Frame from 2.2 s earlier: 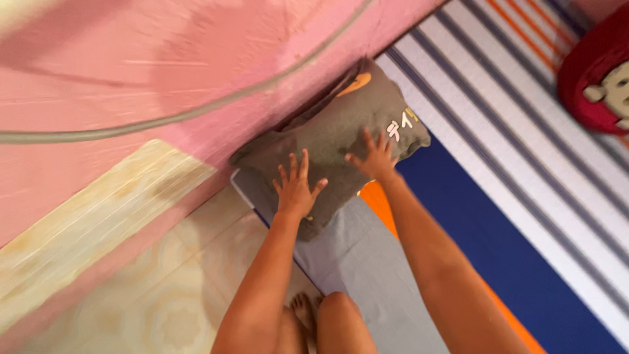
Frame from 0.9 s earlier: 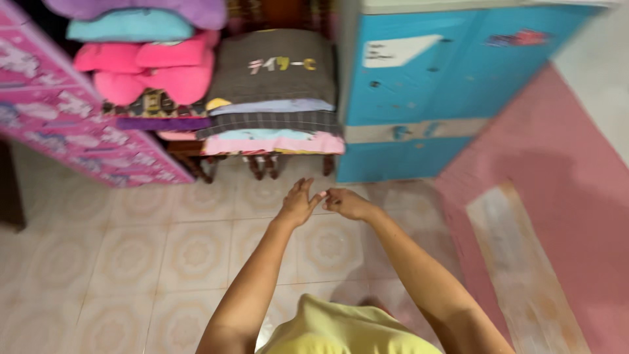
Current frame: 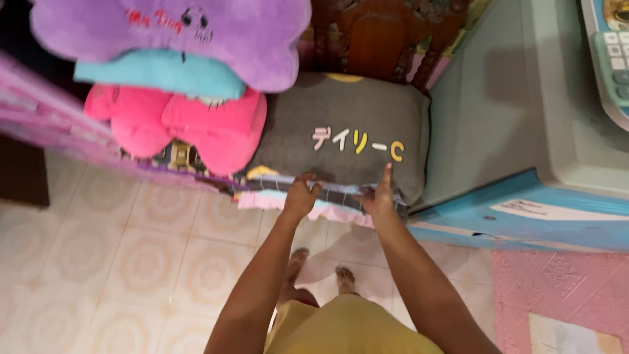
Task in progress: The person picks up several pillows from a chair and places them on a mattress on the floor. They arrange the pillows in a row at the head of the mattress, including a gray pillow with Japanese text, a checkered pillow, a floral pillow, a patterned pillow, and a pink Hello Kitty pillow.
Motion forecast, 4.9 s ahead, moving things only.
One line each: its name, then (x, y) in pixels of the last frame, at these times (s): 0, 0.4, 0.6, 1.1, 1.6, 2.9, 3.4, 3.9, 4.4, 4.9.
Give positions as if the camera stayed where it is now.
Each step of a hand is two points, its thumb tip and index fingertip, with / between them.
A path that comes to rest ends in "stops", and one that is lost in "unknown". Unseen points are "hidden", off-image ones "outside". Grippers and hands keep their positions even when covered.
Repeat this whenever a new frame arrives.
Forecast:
gray pillow with Japanese text, bunched with a pale blue pillow: (342, 136) (339, 116) (347, 109) (361, 137) (364, 149) (352, 121) (359, 122) (434, 289) outside outside
purple bone-shaped pillow: (172, 28) (172, 28) (172, 28) (172, 28) (172, 28) outside (376, 43) (349, 67) stops
left hand: (321, 182)/(312, 174) (273, 151)/(263, 147) (271, 144)/(263, 140) (278, 122)/(277, 121) (273, 84)/(277, 92) (308, 2)/outside (326, 60)/(333, 63) (384, 224)/(384, 237) (443, 348)/outside outside
right hand: (389, 165)/(372, 171) (389, 141)/(401, 135) (400, 135)/(423, 130) (446, 176)/(456, 165) (467, 206)/(485, 190) (433, 168)/(455, 162) (438, 187)/(460, 182) outside outside outside

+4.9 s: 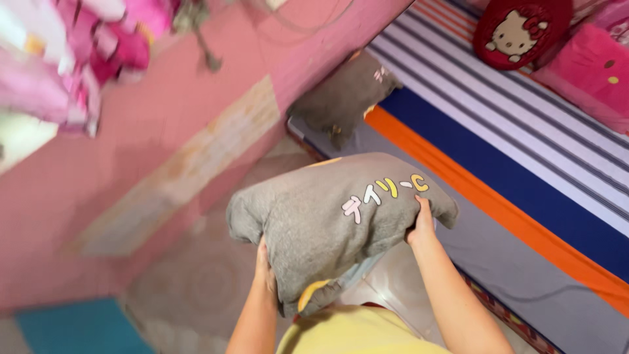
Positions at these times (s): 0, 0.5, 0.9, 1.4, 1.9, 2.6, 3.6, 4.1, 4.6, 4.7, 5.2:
gray pillow with Japanese text, bunched with a pale blue pillow: (334, 216) (366, 105) (371, 68) (370, 61) (376, 63) (369, 55) (374, 71) hidden hidden hidden hidden
left hand: (268, 229)/(284, 223) (315, 131)/(327, 134) (336, 104)/(343, 110) (336, 99)/(336, 109) (342, 104)/(329, 107) (353, 87)/(332, 84) (263, 185)/(248, 196) outside outside outside outside
right hand: (416, 194)/(405, 197) (430, 102)/(419, 107) (421, 56)/(413, 61) (404, 68)/(406, 78) (405, 61)/(415, 65) (366, 68)/(379, 55) (286, 160)/(277, 163) outside outside outside outside

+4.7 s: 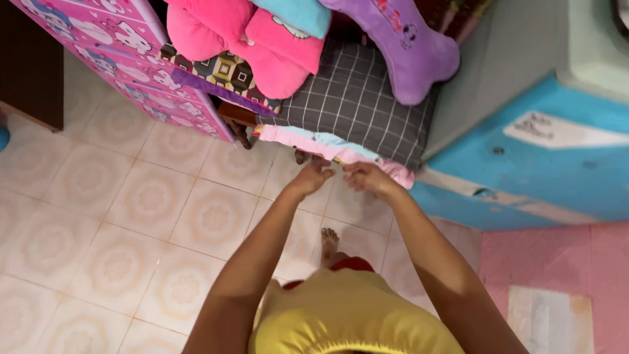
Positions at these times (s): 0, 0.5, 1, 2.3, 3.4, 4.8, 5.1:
gray checkered pillow: (354, 103) (354, 103) (354, 103) (354, 103) (334, 64) (332, 93) (353, 123)
purple bone-shaped pillow: (398, 29) (398, 29) (370, 12) outside outside stops
left hand: (335, 175)/(330, 166) (301, 89)/(304, 84) (291, 43)/(292, 38) outside (276, 101)/(279, 105) (289, 92)/(304, 99) (331, 122)/(342, 121)
right hand: (352, 175)/(345, 170) (326, 80)/(326, 72) outside outside (361, 88)/(358, 89) (350, 134)/(343, 134) (372, 142)/(361, 137)

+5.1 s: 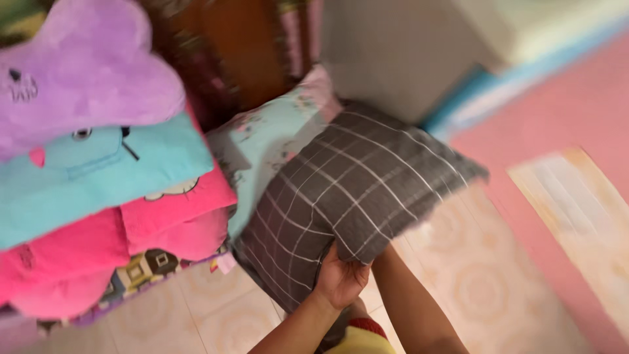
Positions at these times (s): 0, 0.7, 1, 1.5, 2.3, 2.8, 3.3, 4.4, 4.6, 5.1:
gray checkered pillow: (344, 202) (510, 329) outside outside outside outside outside outside outside outside
left hand: (340, 238)/(354, 233) (481, 339)/(487, 353) outside outside outside outside outside outside outside outside
right hand: (372, 202)/(353, 200) outside/(521, 352) outside outside outside outside outside outside outside outside

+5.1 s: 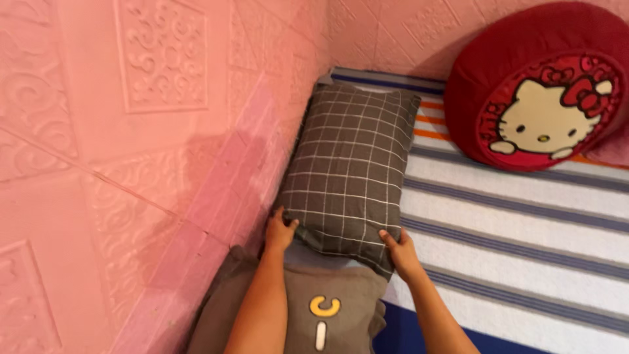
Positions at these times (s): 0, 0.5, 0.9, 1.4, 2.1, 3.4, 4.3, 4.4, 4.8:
gray checkered pillow: (349, 172) (334, 171) (335, 219) (335, 219) hidden hidden hidden hidden hidden
left hand: (299, 222)/(281, 205) (289, 209)/(287, 191) (415, 275)/(414, 239) outside unknown
right hand: (379, 236)/(383, 231) (386, 313)/(395, 277) (400, 331)/(417, 295) outside unknown

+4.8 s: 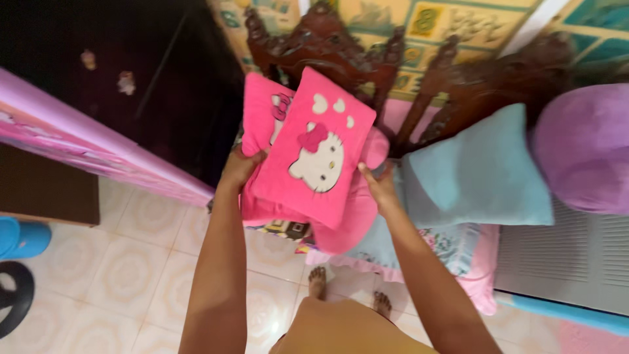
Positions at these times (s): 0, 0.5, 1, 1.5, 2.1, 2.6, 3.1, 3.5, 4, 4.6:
light blue plush pillow with a face: (477, 177) (477, 177) (477, 177) (477, 177) (477, 177) (393, 107) (410, 118) (394, 139) stops
pink Hello Kitty pillow with white hearts: (316, 148) (329, 145) (313, 130) (330, 135) stops
pink Hello Kitty pillow with lettering: (263, 138) (260, 129) (241, 113) (255, 137) stops
blue and pink floral pillow, bunched with a patterned pillow: (428, 251) (428, 251) (428, 251) (428, 251) (428, 251) (411, 192) (439, 192) (434, 195) (410, 212) (414, 231)
left hand: (270, 155)/(259, 141) (243, 124)/(226, 114) (297, 148)/(281, 116) (385, 203)/(392, 177) (417, 202)/(420, 177) (408, 170)/(417, 156) (411, 157)/(410, 151) (340, 176)/(320, 138) (331, 159)/(328, 129) (307, 203)/(315, 172)
right hand: (359, 163)/(381, 153) (352, 157)/(363, 152) (335, 150)/(359, 148) (434, 212)/(449, 216) (426, 203)/(432, 210) (456, 204)/(453, 207) (506, 192)/(505, 198) (498, 186)/(497, 196) (426, 162)/(426, 170) (475, 205)/(477, 217)

